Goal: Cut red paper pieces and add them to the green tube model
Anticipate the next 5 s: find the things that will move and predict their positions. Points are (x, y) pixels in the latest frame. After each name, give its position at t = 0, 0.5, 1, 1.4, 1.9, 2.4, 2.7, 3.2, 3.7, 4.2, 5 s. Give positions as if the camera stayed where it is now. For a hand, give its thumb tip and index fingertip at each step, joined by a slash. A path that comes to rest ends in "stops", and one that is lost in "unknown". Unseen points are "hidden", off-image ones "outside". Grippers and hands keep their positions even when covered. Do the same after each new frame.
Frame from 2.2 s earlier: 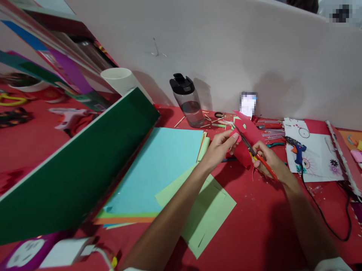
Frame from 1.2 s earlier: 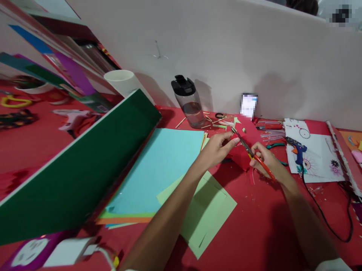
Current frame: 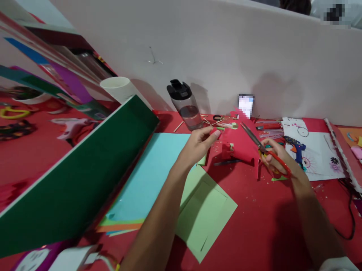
red and yellow handled scissors: (262, 148) (279, 135) (287, 133) (277, 141) (255, 150) (265, 139) (262, 142) (250, 149) (243, 153) stops
large red paper sheet: (236, 143) (249, 140) (248, 184) (246, 223) (242, 219) stops
small red paper circle: hidden hidden hidden hidden (242, 158) (246, 155) (247, 156) (234, 132) stops
left hand: (223, 132)/(213, 143) (243, 143)/(240, 149) unknown
right hand: (259, 158)/(262, 150) (271, 140)/(274, 138) (279, 136)/(281, 136) (270, 146)/(271, 145) (245, 162)/(247, 146) (252, 148)/(256, 137) (251, 151)/(254, 139) (243, 159)/(244, 152) (237, 160)/(240, 161) (240, 159)/(238, 158) (239, 159)/(239, 158)

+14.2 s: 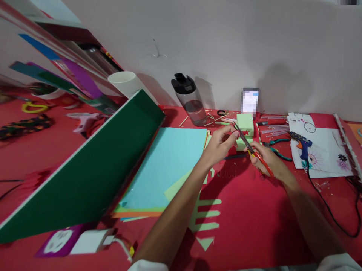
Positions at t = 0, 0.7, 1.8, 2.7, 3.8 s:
red and yellow handled scissors: (250, 148) (250, 148) (251, 148) (263, 172) (266, 175)
small red paper circle: (236, 131) (237, 132) (237, 134) (226, 150) (227, 143)
left hand: (240, 132)/(236, 141) (240, 132)/(236, 142) (241, 135)/(236, 145) (226, 153)/(224, 158) (228, 144)/(223, 144)
right hand: (244, 158)/(244, 154) (242, 157)/(245, 155) (244, 158)/(247, 154) (273, 175)/(264, 176) (246, 156)/(243, 154)

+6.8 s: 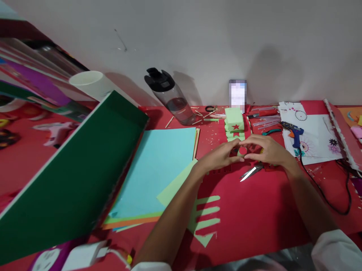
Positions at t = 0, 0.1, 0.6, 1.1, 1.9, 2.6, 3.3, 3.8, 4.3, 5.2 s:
red and yellow handled scissors: (257, 168) (257, 168) (257, 168) (257, 168) (257, 168) (257, 168) (257, 168) (257, 168) (264, 166) (278, 166)
small red paper circle: (243, 151) (242, 151) (242, 151) (242, 152) (238, 147) (230, 143) hidden hidden hidden hidden
light green paper tube: (242, 155) (241, 156) (241, 156) (241, 157) (242, 154) (240, 154) hidden hidden (201, 159) (201, 159)
left hand: (245, 159)/(246, 148) (245, 159)/(246, 148) (241, 157)/(241, 148) (241, 155)/(246, 151) (239, 146)/(238, 146) (229, 142)/(227, 144) (223, 163)/(219, 165) (222, 160)/(219, 160) (233, 169)/(234, 173) (238, 167)/(241, 168)

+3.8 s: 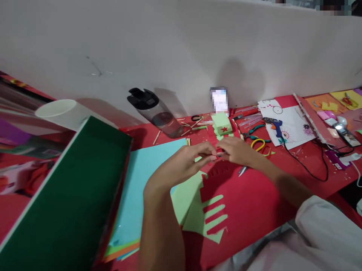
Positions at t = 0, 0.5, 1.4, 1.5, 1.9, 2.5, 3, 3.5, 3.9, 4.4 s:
red and yellow handled scissors: (253, 156) (255, 157) (267, 155) (268, 152) (269, 153) stops
dark blue pen: (222, 153) (222, 153) (222, 153) (222, 153) (222, 153) (223, 155) (257, 163) (256, 153) (254, 152) (253, 152)
left hand: (218, 157)/(215, 158) (229, 167)/(230, 170) (233, 165)/(236, 165) (234, 165)/(236, 165) (230, 161)/(232, 160) (214, 162)/(216, 158) (238, 176)/(244, 172) (220, 162)/(224, 159) (219, 164)/(225, 159) (231, 175)/(235, 169)
right hand: (218, 154)/(217, 153) (251, 164)/(245, 156) (266, 157)/(270, 156) (266, 155)/(270, 153) (270, 151)/(271, 148) (256, 154)/(255, 157) (247, 157)/(236, 154) (252, 147)/(243, 150) (245, 154)/(242, 153) (243, 153)/(240, 153)

